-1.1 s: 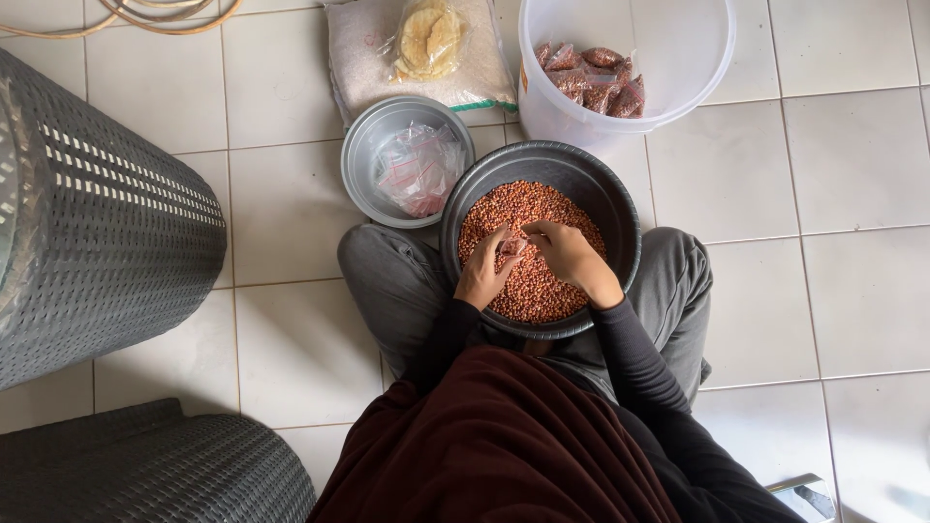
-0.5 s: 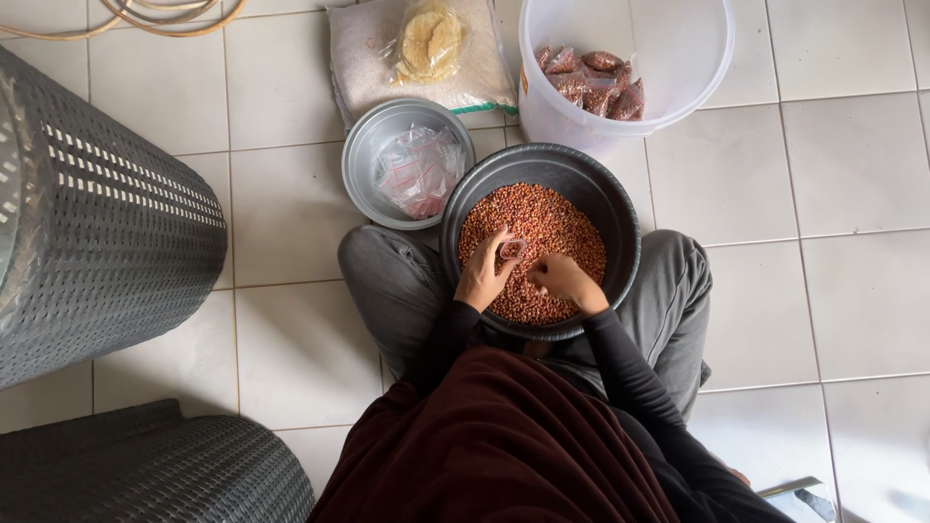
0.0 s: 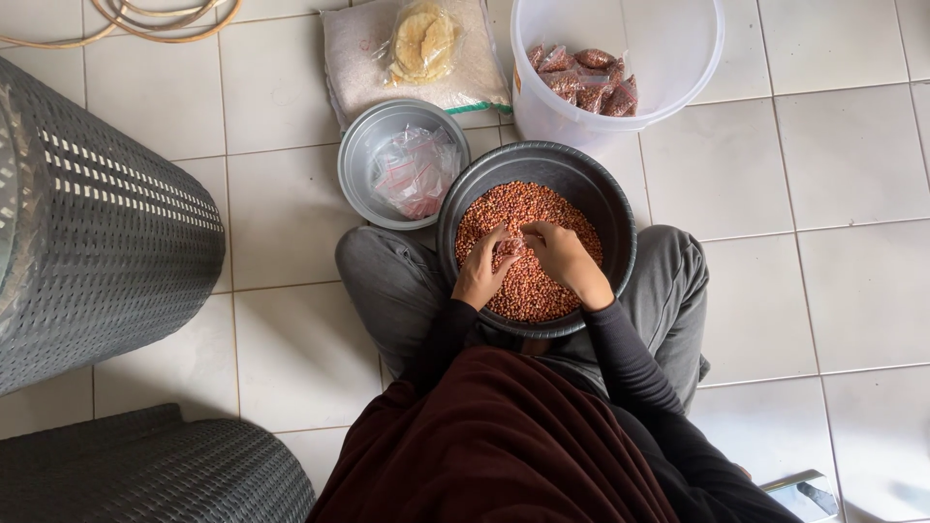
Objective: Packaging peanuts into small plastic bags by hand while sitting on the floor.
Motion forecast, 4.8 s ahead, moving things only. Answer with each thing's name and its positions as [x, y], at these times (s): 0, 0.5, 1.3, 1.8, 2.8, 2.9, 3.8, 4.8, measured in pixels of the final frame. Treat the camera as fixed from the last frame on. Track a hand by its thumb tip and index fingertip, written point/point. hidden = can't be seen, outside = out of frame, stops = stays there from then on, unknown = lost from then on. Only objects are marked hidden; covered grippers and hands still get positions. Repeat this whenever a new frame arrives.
small clear plastic bag of peanuts: [507, 250] [533, 242] [512, 249] [502, 243] [512, 251] [513, 248] [527, 225] [526, 264]
left hand: [519, 257]/[505, 225] [548, 257]/[516, 197] [546, 236]/[527, 228] [536, 242]/[520, 237] [538, 252]/[525, 246] [544, 250]/[532, 243] [533, 212]/[529, 198] [528, 243]/[533, 240]
right hand: [527, 235]/[522, 231] [541, 237]/[521, 229] [529, 229]/[500, 228] [521, 274]/[530, 257] [529, 232]/[519, 226] [545, 223]/[533, 216] [532, 230]/[537, 214] [526, 238]/[524, 243]

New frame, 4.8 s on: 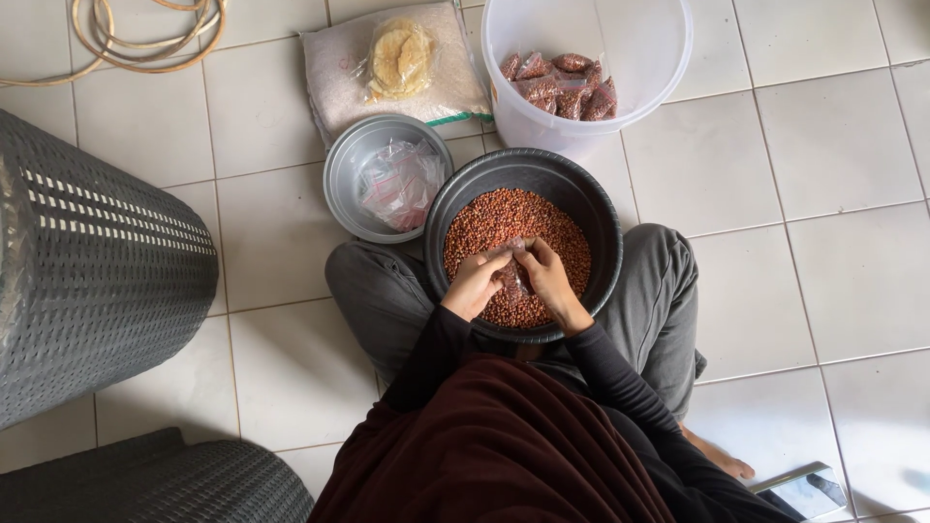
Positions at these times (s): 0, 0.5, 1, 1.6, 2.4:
left hand: [515, 253]/[520, 249] [514, 249]/[515, 248] [514, 252]/[516, 251] [511, 252]/[511, 257] [505, 249]/[499, 251]

